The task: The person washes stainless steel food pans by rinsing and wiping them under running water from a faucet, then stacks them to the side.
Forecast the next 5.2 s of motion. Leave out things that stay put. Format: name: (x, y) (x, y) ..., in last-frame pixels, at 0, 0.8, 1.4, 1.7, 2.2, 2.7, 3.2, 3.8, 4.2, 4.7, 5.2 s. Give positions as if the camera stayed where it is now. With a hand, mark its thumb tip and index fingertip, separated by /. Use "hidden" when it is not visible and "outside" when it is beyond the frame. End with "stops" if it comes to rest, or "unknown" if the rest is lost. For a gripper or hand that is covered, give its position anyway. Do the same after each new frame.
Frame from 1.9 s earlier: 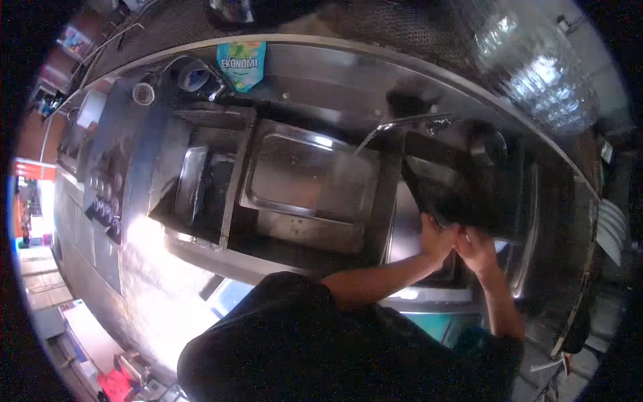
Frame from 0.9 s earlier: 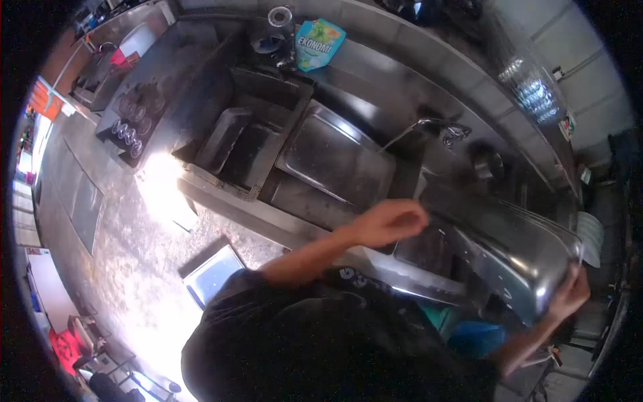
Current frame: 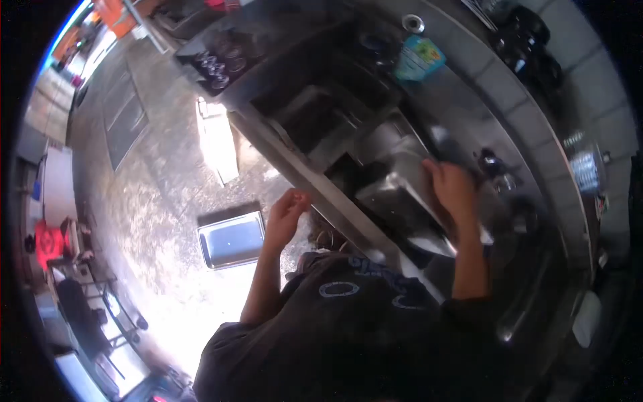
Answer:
stainless steel food pan: (417, 209) (389, 211) (398, 209) (402, 203) (400, 206) (397, 204) (403, 203) (400, 213) (398, 216) (378, 231) (398, 218)
stainless steel food pan: hidden hidden hidden hidden hidden hidden hidden hidden (447, 207) (449, 196) (446, 166)
left hand: (304, 201)/(309, 198) (398, 162)/(399, 161) (428, 183)/(424, 181) (434, 168)/(433, 165) (458, 188)/(458, 188) (443, 186)/(443, 184) (434, 182)/(447, 187) (435, 192)/(440, 195) (441, 202)/(445, 204) (456, 170)/(454, 167) (454, 129)/(452, 129)
right hand: (430, 162)/(438, 179) (417, 189)/(425, 184) (451, 204)/(462, 208) (453, 190)/(464, 188) (448, 193)/(465, 186) (454, 192)/(465, 190) (450, 191)/(462, 189) (443, 206)/(455, 207) (440, 208)/(449, 212) (423, 223)/(430, 237) (448, 208)/(455, 231)

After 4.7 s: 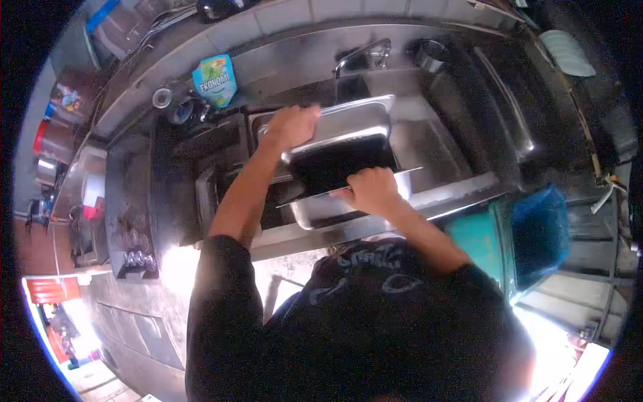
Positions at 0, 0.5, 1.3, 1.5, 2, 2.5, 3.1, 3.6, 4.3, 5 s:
stainless steel food pan: (349, 204) (346, 180) (512, 171) (509, 154) (455, 145) (431, 144) (437, 130) stops
stainless steel food pan: (337, 141) (312, 121) (314, 146) (320, 148) (332, 179) (336, 197) (335, 177) (297, 150) (285, 133) (326, 110)
left hand: (314, 119)/(313, 118) (280, 95)/(281, 94) (289, 114)/(283, 117) (295, 129)/(284, 135) (310, 169)/(296, 174) (319, 198)/(306, 201) (289, 182)/(285, 187) (189, 202)/(201, 211) (216, 192)/(220, 192) (250, 127)/(257, 130)
right hand: (338, 190)/(359, 187) (330, 165)/(366, 163) (601, 151)/(595, 157) (607, 163)/(602, 163) (466, 130)/(485, 131) (448, 183)/(460, 175) (457, 182)/(461, 174) (403, 130)/(392, 138) (337, 74)/(327, 88) (384, 75)/(381, 83)

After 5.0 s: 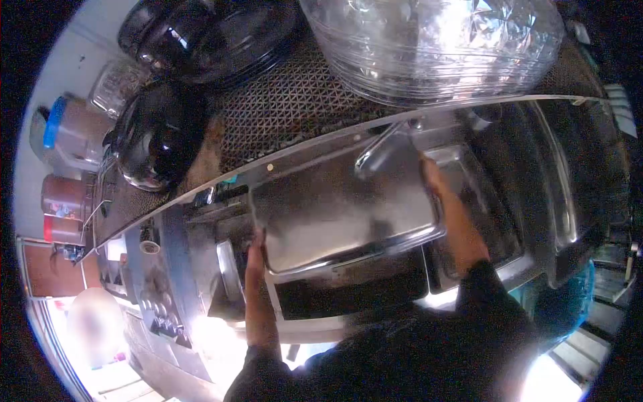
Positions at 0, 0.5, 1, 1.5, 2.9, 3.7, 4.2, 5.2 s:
stainless steel food pan: (347, 206) (383, 191) (385, 189) (384, 190) (399, 186) (386, 200) (364, 190) (383, 190)
left hand: (260, 232)/(268, 227) (307, 191)/(301, 186) (409, 212)/(412, 185) (404, 202)/(399, 175) (332, 156)/(318, 145) (316, 158)/(307, 151) (320, 232)/(307, 221) (329, 178)/(317, 162)
right hand: (420, 151)/(415, 154) (460, 160)/(469, 154) (445, 169)/(471, 149) (444, 168)/(470, 151) (376, 145)/(387, 135) (367, 159)/(374, 155) (354, 155)/(366, 150) (376, 157)/(377, 134)

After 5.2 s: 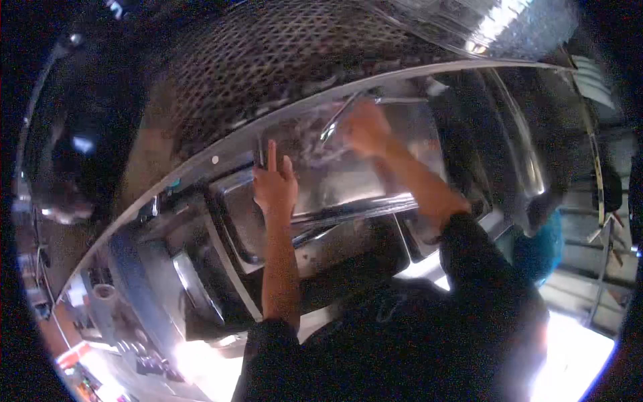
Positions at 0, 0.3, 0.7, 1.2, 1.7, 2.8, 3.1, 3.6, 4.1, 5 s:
stainless steel food pan: (350, 166) (356, 163) (353, 178) (302, 181) (304, 174) (295, 179) (308, 175) (308, 175) (344, 234) (377, 237)
left hand: (288, 160)/(271, 144) (286, 159)/(270, 143) (282, 166)/(262, 147) (227, 191)/(207, 183) (224, 187)/(217, 171) (230, 180)/(211, 164) (232, 179)/(212, 161) (231, 183)/(218, 181) (251, 266)/(254, 252) (257, 250)/(264, 240)
right hand: (336, 130)/(335, 105) (439, 131)/(440, 132) (420, 170)/(442, 160) (348, 151)/(372, 130) (314, 208)/(307, 178) (257, 247)/(246, 245) (297, 238)/(276, 230) (404, 141)/(391, 141) (433, 167)/(428, 157) (516, 178)/(511, 158)

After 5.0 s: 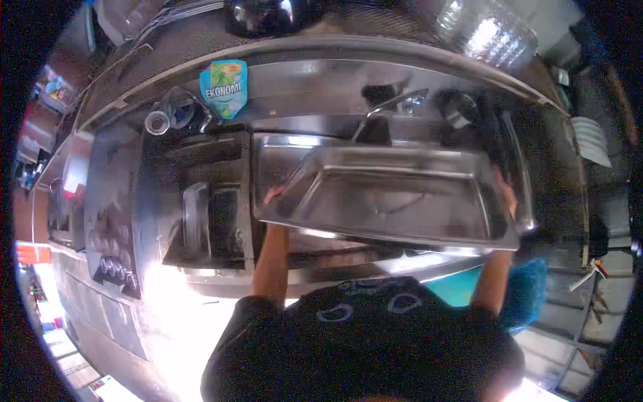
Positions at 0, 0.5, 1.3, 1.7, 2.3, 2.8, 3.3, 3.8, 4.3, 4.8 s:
stainless steel food pan: (390, 197) (410, 169) (367, 147) (371, 159) (370, 149) (371, 148) (370, 154) (367, 155) (353, 161) (358, 174)
left hand: (281, 188)/(290, 183) (326, 142)/(336, 144) (290, 135)/(282, 133) (298, 138)/(281, 134) (294, 136)/(283, 134) (295, 134)/(285, 134) (295, 134)/(286, 134) (292, 160)/(281, 157) (284, 169)/(273, 175) (277, 173)/(264, 174)
right hand: (505, 177)/(504, 167) (496, 199)/(499, 187) (411, 156)/(424, 142) (335, 125)/(349, 117) (299, 158)/(293, 144) (405, 178)/(406, 159) (343, 124)/(351, 110) (279, 121)/(281, 115) (377, 118)/(382, 105) (430, 184)/(437, 171)

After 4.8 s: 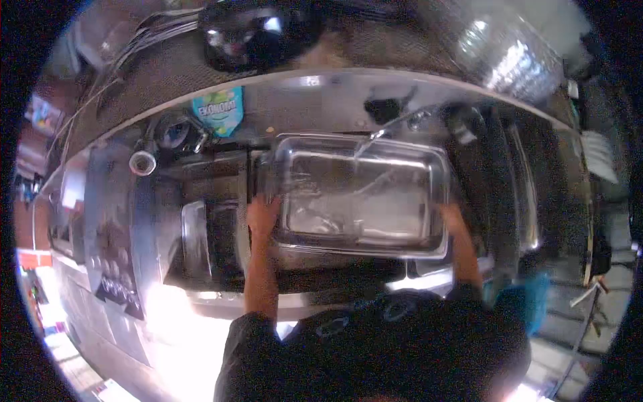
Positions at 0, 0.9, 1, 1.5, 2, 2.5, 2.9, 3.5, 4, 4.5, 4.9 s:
stainless steel food pan: (360, 196) (402, 188) (394, 189) (395, 189) (399, 193) (403, 212) (397, 244) (444, 269) (478, 266) (500, 273) (515, 368)
left hand: (276, 196)/(263, 197) (344, 153)/(352, 133) (349, 173)/(350, 159) (416, 283)/(405, 278) (348, 171)/(352, 157) (325, 172)/(319, 158) (312, 229)/(315, 216) (403, 174)/(386, 168) (256, 191)/(275, 161) (332, 225)/(360, 212) (415, 242)/(416, 241)
right hand: (434, 204)/(442, 190) (450, 249)/(447, 249) (450, 250)/(448, 249) (437, 250)/(440, 245) (438, 249)/(439, 246) (447, 254)/(450, 245) (451, 272)/(449, 259) (499, 281)/(486, 269) (561, 272)/(554, 247) (609, 256)/(600, 236) (536, 392)/(542, 384)

